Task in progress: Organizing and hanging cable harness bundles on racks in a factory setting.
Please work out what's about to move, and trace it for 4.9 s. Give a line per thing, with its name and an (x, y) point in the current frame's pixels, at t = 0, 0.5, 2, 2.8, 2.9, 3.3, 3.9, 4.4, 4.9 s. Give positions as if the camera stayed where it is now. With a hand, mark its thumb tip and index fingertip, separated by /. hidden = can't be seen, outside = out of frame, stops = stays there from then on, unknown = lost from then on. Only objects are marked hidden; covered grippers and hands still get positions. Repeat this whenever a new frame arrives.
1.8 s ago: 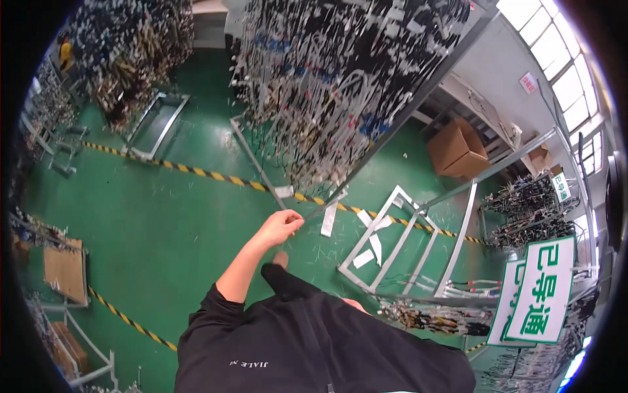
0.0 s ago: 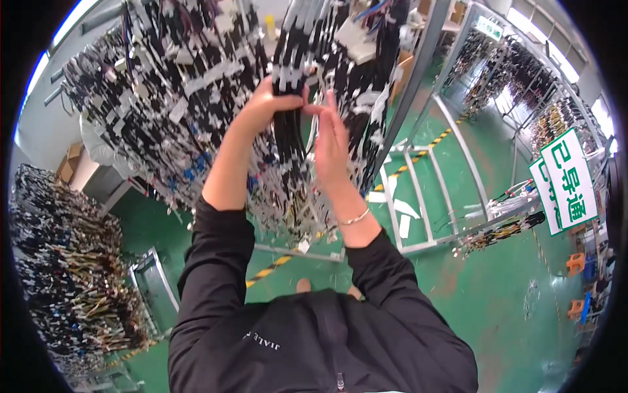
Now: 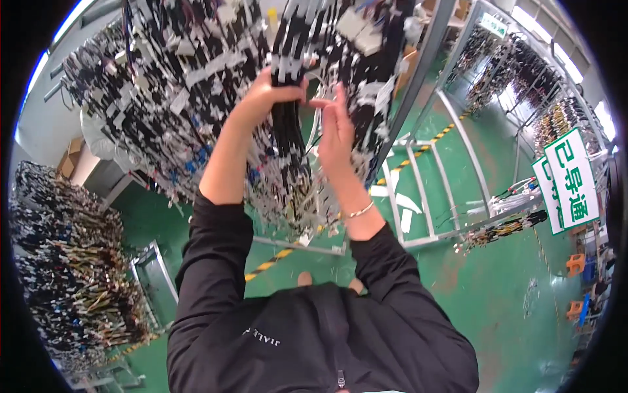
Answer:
black cable harness with white connectors: hidden hidden (384, 17) (389, 57) (382, 58) (382, 63) (379, 69) (380, 66) (375, 69)
bundle of black cable harnesses: (286, 106) (272, 120) (338, 104) (332, 93) (332, 94) (338, 100) (331, 104) (323, 98) (337, 94)
left hand: (302, 95)/(311, 69) (289, 108)/(302, 89) (325, 102)/(334, 86) (332, 122)/(317, 108) (330, 126)/(319, 111) (334, 128)/(323, 110) (329, 129)/(327, 118) (313, 115)/(312, 111) (341, 108)/(330, 90)
right hand: (330, 106)/(318, 98) (371, 165)/(372, 168) (380, 76)/(375, 43) (358, 55)/(371, 51) (354, 55)/(367, 55) (357, 60)/(366, 60) (351, 69)/(361, 60) (354, 69)/(360, 73) (359, 75)/(354, 75)

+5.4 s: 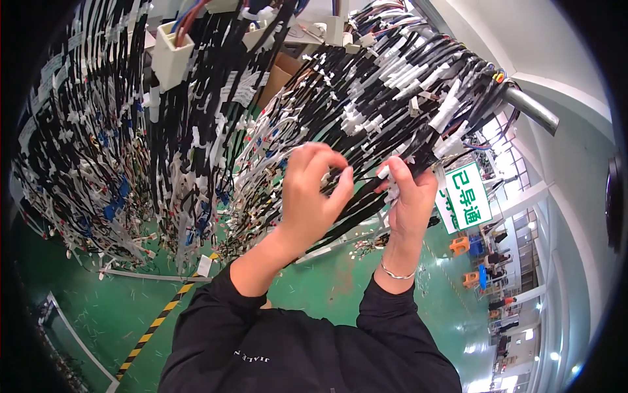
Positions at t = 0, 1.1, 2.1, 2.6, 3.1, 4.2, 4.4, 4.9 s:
bundle of black cable harnesses: (373, 157) (370, 157) (372, 156) (370, 141) (365, 143) (348, 140) stops
left hand: (344, 172)/(342, 163) (345, 139)/(336, 123) (351, 174)/(360, 163) (363, 119)/(360, 108) (340, 116)/(355, 93) (352, 156)/(354, 145) (349, 139)/(356, 143) (344, 130)/(351, 139)
right hand: (394, 157)/(393, 161) (391, 156)/(390, 148) (389, 156)/(383, 137) (388, 158)/(382, 138) (390, 157)/(383, 138) (387, 156)/(389, 138) stops

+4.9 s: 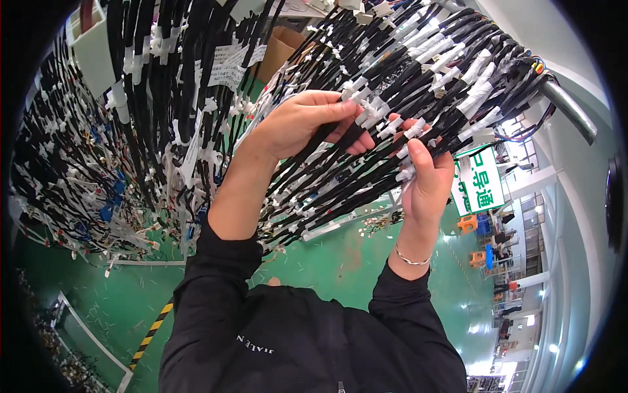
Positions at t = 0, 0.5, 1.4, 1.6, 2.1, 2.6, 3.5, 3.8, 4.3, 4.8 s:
black cable harness with white connectors: (446, 145) (445, 145) (446, 144) (444, 143) (457, 178) (558, 206) (503, 270) (501, 262) (485, 243) (484, 239)
bundle of black cable harnesses: (358, 118) (363, 122) (362, 128) (360, 126) (362, 138) (357, 139) (383, 121) stops
left hand: (358, 111)/(365, 121) (374, 153)/(372, 130) (369, 163)/(375, 121) (364, 162)/(371, 120) (355, 161)/(367, 125) (353, 148)/(351, 112) (330, 115)/(315, 85) (485, 170)/(479, 158) (495, 183)/(491, 178) (472, 176)/(467, 169)
right hand: (414, 141)/(412, 123) (409, 141)/(410, 120) (415, 149)/(411, 129) (419, 150)/(412, 128) (441, 180)/(440, 166) (580, 185)/(559, 173) (513, 299)/(504, 307) (528, 260)/(520, 269) (512, 215)/(506, 222) (521, 217)/(513, 223)

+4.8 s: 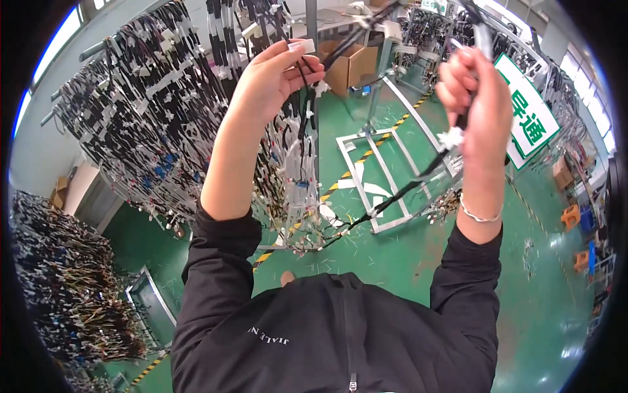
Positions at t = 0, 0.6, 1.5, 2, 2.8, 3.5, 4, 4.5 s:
black cable harness with white connectors: (432, 118) (371, 114) (412, 121) (471, 183) (484, 128) (434, 20) (444, 37) (284, 42)
thin white strip: hidden hidden hidden hidden (448, 235) (449, 147) (438, 155) hidden
left hand: (298, 46)/(309, 46) (287, 102)/(289, 59) (311, 117)/(333, 103) (446, 129)/(447, 131) (499, 31)/(499, 25) outside outside (498, 28)/(491, 19)
right hand: (473, 50)/(461, 66) (393, 17)/(380, 35) (462, 53)/(449, 63) (508, 177)/(496, 179) (470, 225)/(466, 219) (459, 148)/(454, 145) (446, 150)/(440, 147) (443, 174)/(438, 177)

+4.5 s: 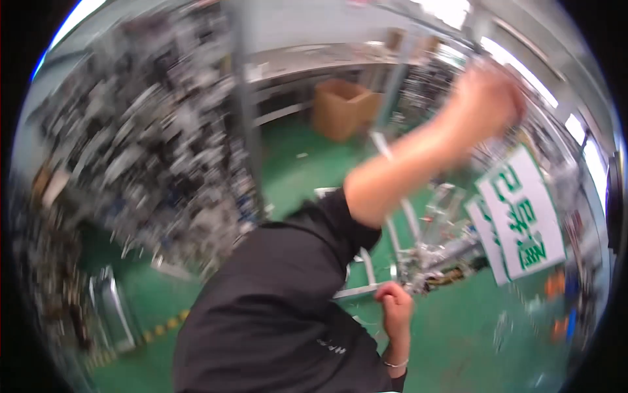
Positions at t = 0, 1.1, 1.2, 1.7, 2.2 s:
bundle of black cable harnesses: (161, 176) (161, 176) (161, 176) (170, 162) (158, 161)
thin white strip: hidden (162, 362) (161, 304) hidden hidden
left hand: (523, 104)/(514, 85) (209, 302)/(205, 272) (199, 302)/(212, 284) (175, 174)/(164, 134) (164, 166)/(175, 152)
right hand: (387, 296)/(379, 298) (154, 337)/(146, 333) (155, 295)/(150, 289) (173, 226)/(171, 215) (177, 208)/(173, 196)

